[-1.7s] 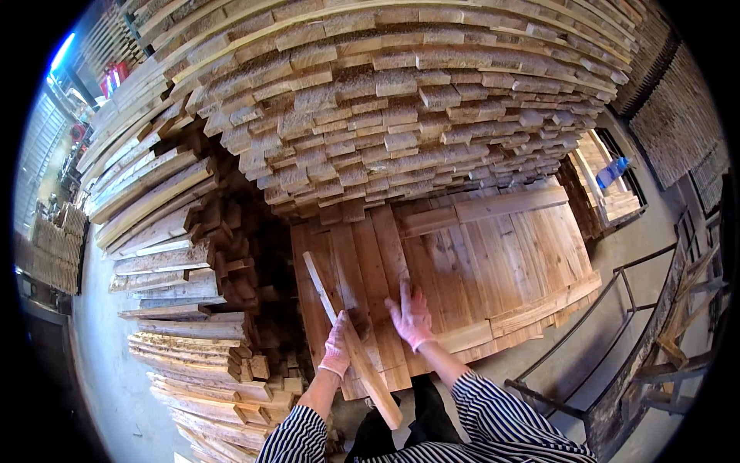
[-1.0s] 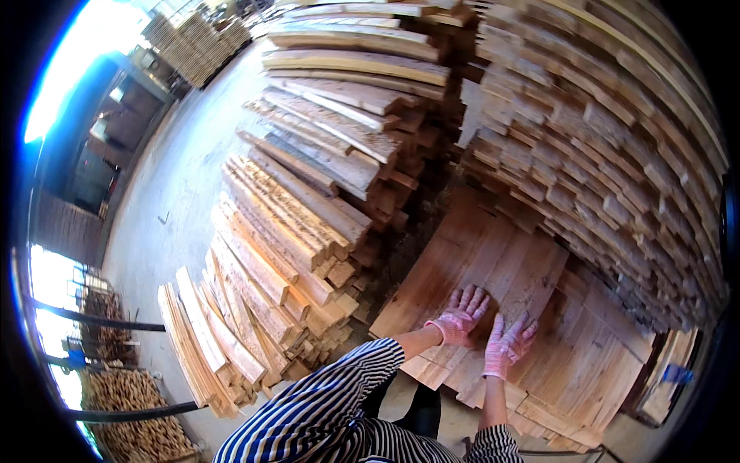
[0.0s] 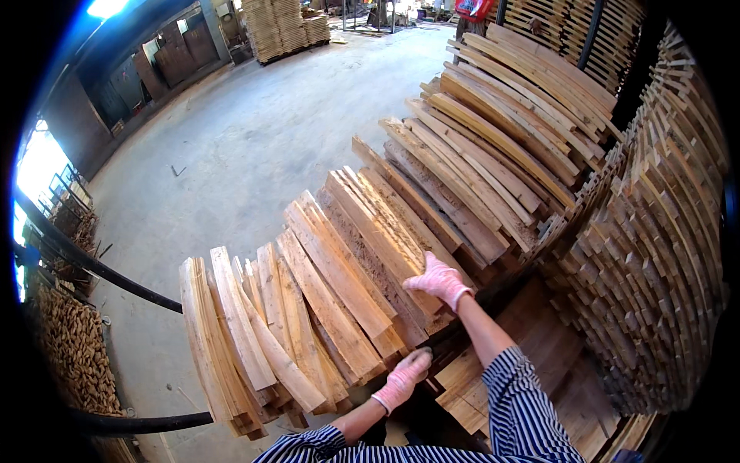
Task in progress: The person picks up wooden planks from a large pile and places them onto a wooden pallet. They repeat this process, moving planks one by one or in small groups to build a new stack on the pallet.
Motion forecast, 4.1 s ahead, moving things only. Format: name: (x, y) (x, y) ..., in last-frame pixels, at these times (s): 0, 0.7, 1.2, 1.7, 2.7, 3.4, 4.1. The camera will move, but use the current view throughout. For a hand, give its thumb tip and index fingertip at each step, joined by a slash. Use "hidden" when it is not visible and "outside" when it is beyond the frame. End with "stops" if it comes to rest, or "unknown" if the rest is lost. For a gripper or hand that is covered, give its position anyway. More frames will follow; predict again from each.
bundle of wooden planks: (384, 231) (557, 305) (549, 383) (510, 383) (543, 402) (570, 419) (564, 421)
left hand: (424, 355)/(432, 352) (540, 358)/(547, 328) (559, 376)/(558, 371) (537, 365)/(532, 366) (559, 380)/(552, 388) (549, 415)/(554, 387) (514, 370)/(514, 339)
right hand: (407, 286)/(428, 257) (520, 367)/(557, 336) (538, 399)/(559, 391) (541, 391)/(556, 390) (551, 412)/(558, 407) (556, 424)/(568, 419) (554, 414)/(570, 408)

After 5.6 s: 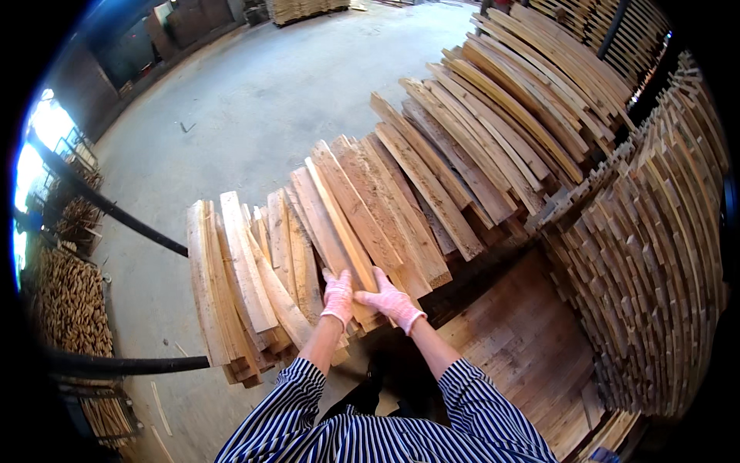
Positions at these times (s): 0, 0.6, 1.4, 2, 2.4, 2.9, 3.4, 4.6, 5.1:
bundle of wooden planks: (341, 237) (414, 298) (584, 365) (552, 404) (556, 419) (566, 425) (566, 429) (560, 422) hidden
bundle of wooden planks: hidden hidden hidden hidden hidden hidden hidden (376, 248) (361, 233)
left hand: (347, 269)/(326, 268) (386, 305)/(402, 296) (551, 379)/(562, 358) (551, 391)/(543, 391) (557, 404)/(548, 407) (569, 400)/(554, 410) (571, 405)/(554, 418) (445, 287)/(410, 250) (377, 291)/(352, 274)
right hand: (356, 298)/(378, 269) (442, 409)/(464, 356) (544, 373)/(554, 367) (553, 416)/(562, 419) (558, 422)/(565, 423) (559, 420)/(561, 420) (561, 424)/(568, 423) (560, 416)/(570, 415) (439, 342)/(447, 319)

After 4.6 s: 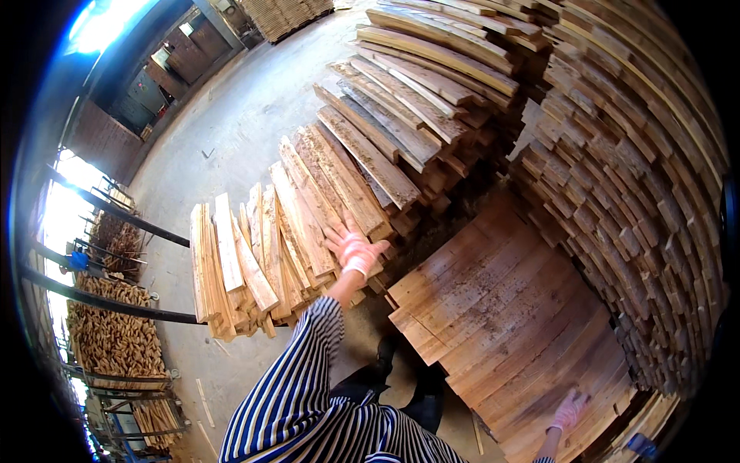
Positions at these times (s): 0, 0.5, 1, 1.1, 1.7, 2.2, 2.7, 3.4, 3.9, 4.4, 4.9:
bundle of wooden planks: (306, 214) (287, 203) (318, 277) (341, 271) (564, 344) (545, 393) (582, 428) (576, 446) (583, 419) hidden hidden
bundle of narrow wooden slats: hidden hidden hidden hidden hidden hidden hidden hidden (341, 195) (334, 209) (374, 271)
left hand: (388, 243)/(342, 212) (307, 251)/(301, 244) (293, 251)/(329, 252) (304, 239)/(356, 229) (549, 332)/(558, 317) (571, 355)/(564, 366) (599, 396)/(582, 395) (536, 425)/(571, 405) (406, 241)/(363, 231) (376, 279)/(359, 253) (367, 241)/(392, 245)
right hand: (575, 391)/(589, 390) (370, 296)/(383, 273) (336, 305)/(343, 294) (359, 316)/(369, 292) (504, 373)/(560, 343) (584, 435)/(597, 436) (576, 427)/(590, 414) (595, 429)/(600, 425) (580, 399)/(592, 395) (387, 269)/(404, 252) (355, 310)/(401, 278)

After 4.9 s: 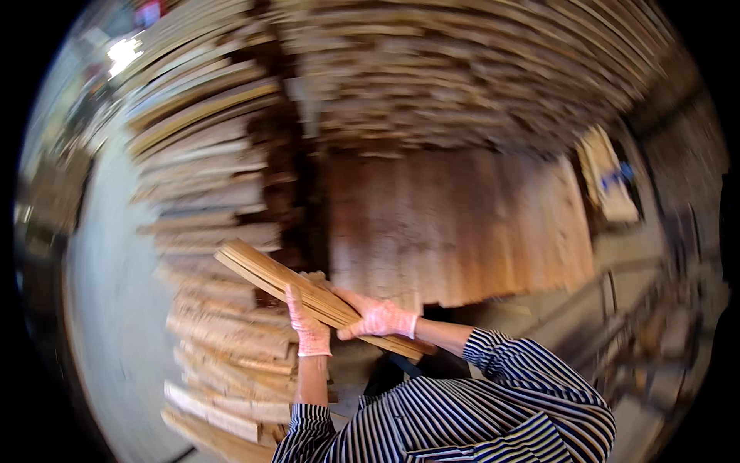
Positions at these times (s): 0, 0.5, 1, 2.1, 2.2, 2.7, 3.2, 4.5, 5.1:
bundle of narrow wooden slats: (318, 301) (485, 246) (460, 260) (452, 269) stops
narrow wooden slat: hidden (516, 332) (545, 299) (538, 269) (542, 270) hidden hidden (538, 267) (538, 267)
bundle of wooden planks: hidden hidden hidden (235, 330) (235, 330) (225, 333) (218, 341) (276, 281) (463, 160)
left hand: (289, 289)/(306, 273) (466, 274)/(443, 230) (426, 280)/(421, 245) (353, 297)/(321, 323) (335, 302)/(313, 335) (292, 337)/(290, 336) (277, 366)/(267, 359) (305, 296)/(307, 267) (456, 216)/(432, 180)
right hand: (340, 339)/(337, 285) (513, 328)/(503, 329) (537, 295)/(534, 301) (527, 283)/(526, 247) (521, 285)/(520, 249) (323, 327)/(315, 288) (284, 329)/(267, 301) (382, 319)/(357, 261) (491, 226)/(497, 185)

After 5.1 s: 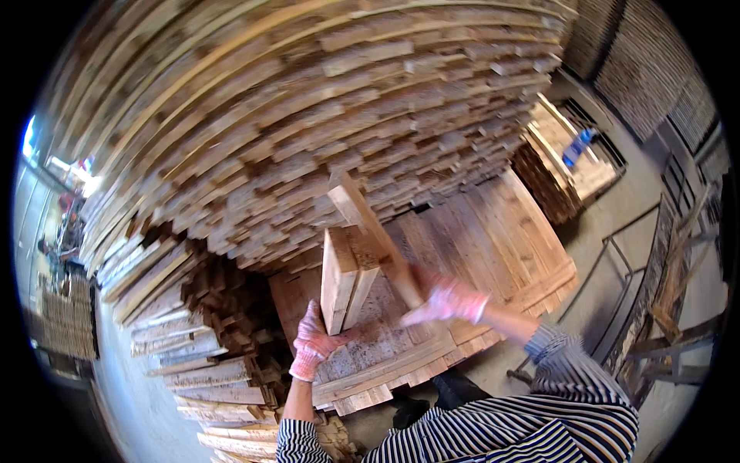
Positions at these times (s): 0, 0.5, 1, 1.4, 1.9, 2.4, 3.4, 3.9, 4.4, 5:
bundle of wooden planks: (347, 278) (352, 277) (356, 277) (326, 285) stops
knotty wooden plank: (382, 249) (486, 214) (476, 216) stops
narrow wooden plank: hidden hidden hidden (418, 246) (488, 245) (490, 241) hidden hidden hidden (506, 266)
bundle of wooden planks: hidden hidden hidden hidden hidden outside outside outside outside (295, 335)
left hand: (362, 331)/(338, 297) (354, 295)/(338, 270) (359, 295)/(343, 269) (395, 285)/(371, 270) (467, 286)/(440, 283) outside outside outside outside (340, 354)/(326, 336)
right hand: (408, 322)/(414, 264) (500, 211)/(483, 200) (484, 209)/(471, 203) (466, 246)/(456, 213) (492, 278)/(500, 257) (446, 300)/(447, 270) outside outside outside (333, 368)/(320, 319)

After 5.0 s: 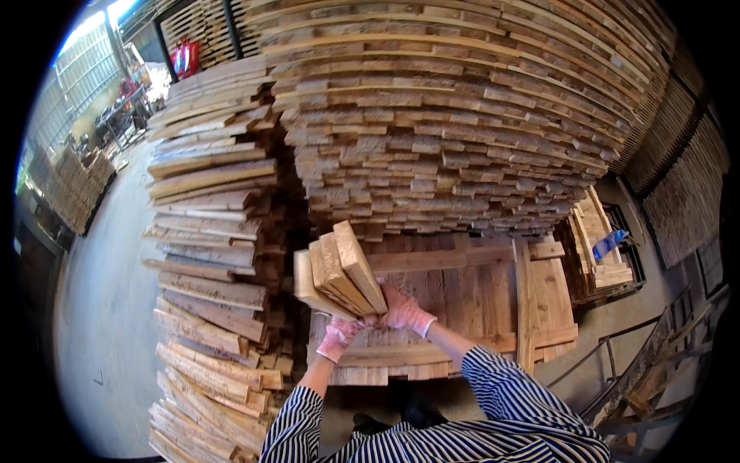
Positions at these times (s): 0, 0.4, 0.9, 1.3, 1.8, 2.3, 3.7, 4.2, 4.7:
narrow wooden plank: (524, 303) (524, 303) (524, 303) (524, 303) (524, 303) (524, 303) (522, 293) (425, 307) hidden
bundle of wooden planks: (341, 281) (390, 268) (458, 290) (460, 304) (455, 302) (388, 299) (356, 317) (356, 317) hidden
wooden plank: hidden hidden hidden (376, 307) (341, 312) (341, 312) (341, 312) (341, 312) hidden
left hand: (371, 316)/(363, 297) (391, 288)/(373, 278) (343, 298)/(314, 287) (338, 293)/(313, 288) (330, 294)/(315, 286) (329, 295)/(317, 286) (317, 295)/(316, 297) (330, 292)/(323, 298) (337, 293)/(320, 288)
right hand: (361, 324)/(369, 277) (392, 304)/(403, 277) (450, 309)/(476, 288) (362, 323)/(385, 300) (440, 306)/(461, 283) (379, 311)/(400, 294) (513, 300)/(525, 284) (421, 310)/(435, 293) (259, 258)/(241, 212)

